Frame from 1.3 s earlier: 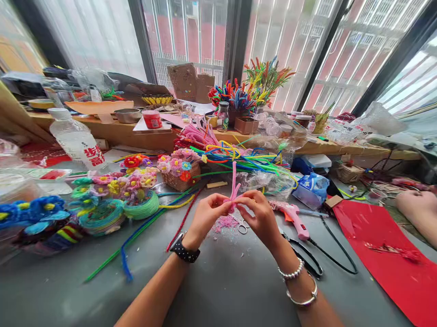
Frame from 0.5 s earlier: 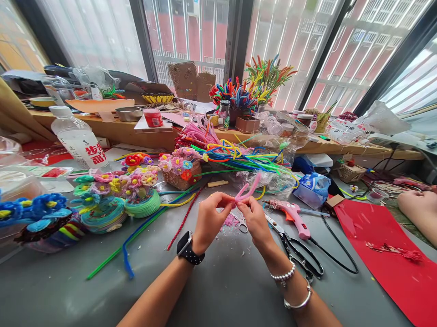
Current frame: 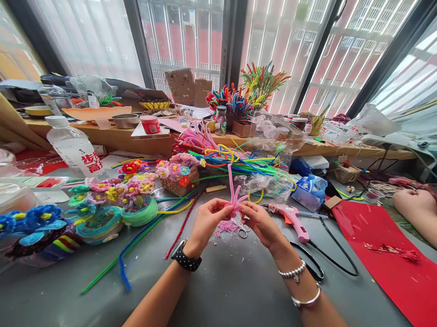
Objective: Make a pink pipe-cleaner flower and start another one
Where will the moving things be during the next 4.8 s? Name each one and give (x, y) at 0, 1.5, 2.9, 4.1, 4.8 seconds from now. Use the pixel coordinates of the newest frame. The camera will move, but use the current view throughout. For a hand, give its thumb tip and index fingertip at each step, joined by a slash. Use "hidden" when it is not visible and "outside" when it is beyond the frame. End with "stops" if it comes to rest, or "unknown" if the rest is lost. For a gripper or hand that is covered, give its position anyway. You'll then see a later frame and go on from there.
left hand: (234, 206)/(233, 208) (234, 208)/(235, 208) (236, 209)/(238, 211) (231, 210)/(228, 204) (231, 205)/(225, 202)
right hand: (239, 206)/(237, 211) (238, 206)/(238, 210) (246, 199)/(244, 198) (246, 207)/(244, 203) (242, 210)/(237, 208)

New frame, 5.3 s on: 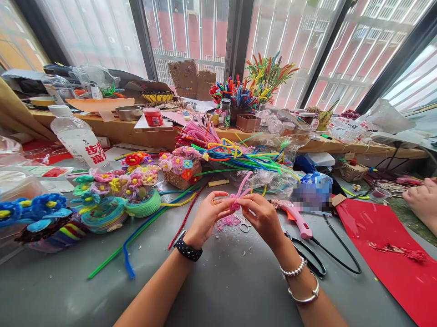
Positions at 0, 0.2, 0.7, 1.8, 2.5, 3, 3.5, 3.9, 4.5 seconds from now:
right hand: (244, 208)/(233, 203) (243, 203)/(240, 199) (242, 202)/(241, 202) (243, 204)/(238, 202) (240, 202)/(239, 208) (242, 206)/(233, 201) (239, 202)/(240, 207) stops

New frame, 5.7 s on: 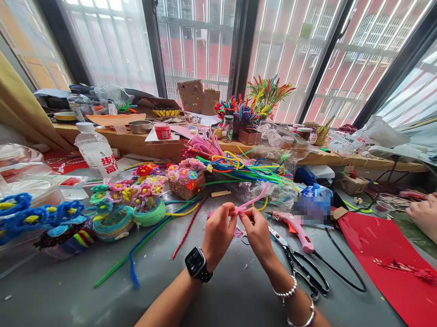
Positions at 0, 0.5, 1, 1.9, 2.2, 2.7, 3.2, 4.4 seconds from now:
left hand: (235, 215)/(235, 213) (238, 210)/(225, 205) (237, 211)/(225, 207) (237, 210)/(228, 206) (236, 209)/(235, 207) (241, 213)/(239, 214) (235, 206)/(236, 206) (235, 208)/(236, 205)
right hand: (242, 212)/(242, 219) (241, 210)/(242, 217) (244, 210)/(241, 216) (245, 209)/(243, 208) (247, 208)/(243, 214) (246, 209)/(249, 209) (246, 210)/(252, 204) (244, 211)/(243, 210)

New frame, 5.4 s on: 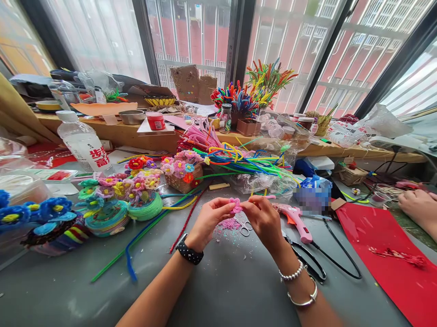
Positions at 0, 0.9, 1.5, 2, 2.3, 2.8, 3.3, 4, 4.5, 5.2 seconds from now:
left hand: (236, 205)/(236, 204) (236, 208)/(233, 206) (241, 213)/(248, 211) (236, 204)/(235, 203) (238, 205)/(236, 204) (236, 209)/(242, 208) (238, 205)/(236, 203) (236, 208)/(240, 209) (240, 205)/(236, 206) (237, 204)/(235, 204)
right hand: (246, 208)/(240, 206) (245, 206)/(240, 206) (244, 206)/(248, 213) (245, 207)/(237, 201) (245, 206)/(240, 204) (241, 206)/(243, 212) (244, 208)/(237, 204) (239, 205)/(240, 210) stops

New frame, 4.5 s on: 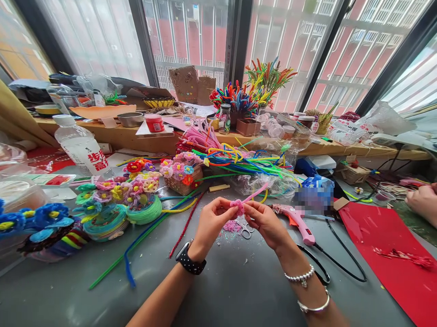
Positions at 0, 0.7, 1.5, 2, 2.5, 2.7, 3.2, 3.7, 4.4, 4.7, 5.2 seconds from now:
right hand: (244, 206)/(241, 209) (241, 207)/(238, 210) (240, 207)/(240, 208) (241, 209)/(238, 211) (241, 209)/(237, 199) (241, 209)/(236, 203) (240, 208)/(237, 208) (240, 209)/(237, 210) (243, 206)/(240, 207) (244, 204)/(243, 205) (242, 206)/(242, 211)

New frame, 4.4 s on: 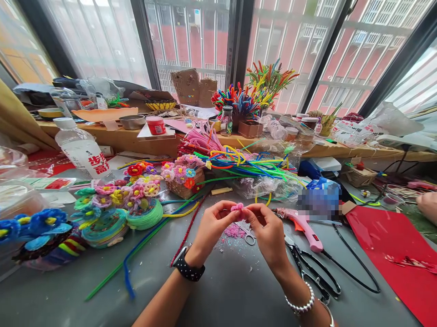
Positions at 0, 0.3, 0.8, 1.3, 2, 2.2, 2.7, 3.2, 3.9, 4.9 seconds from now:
pink pipe-cleaner flower: (238, 209) (241, 211) (241, 214) (242, 213) (223, 200) (222, 200) (225, 201) (226, 202) stops
small silver scissors: (247, 233) (247, 233) (247, 233) (247, 233) (247, 233) (245, 234) (249, 231) (246, 222) (241, 219) (242, 220)
left hand: (242, 211)/(240, 208) (243, 212)/(241, 209) (246, 217)/(243, 216) (245, 217)/(239, 216) (226, 203)/(222, 202) (224, 202)/(220, 200) (227, 204)/(226, 199) (228, 203)/(226, 200) (231, 204)/(227, 203) (229, 203)/(229, 198)
right hand: (247, 211)/(244, 212) (249, 209)/(247, 210) (246, 211)/(246, 216) (245, 214)/(246, 219) (249, 224)/(254, 225) (256, 236)/(258, 232) (260, 236)/(258, 235) (238, 221)/(248, 227) (232, 226)/(244, 229) (233, 229)/(245, 232)

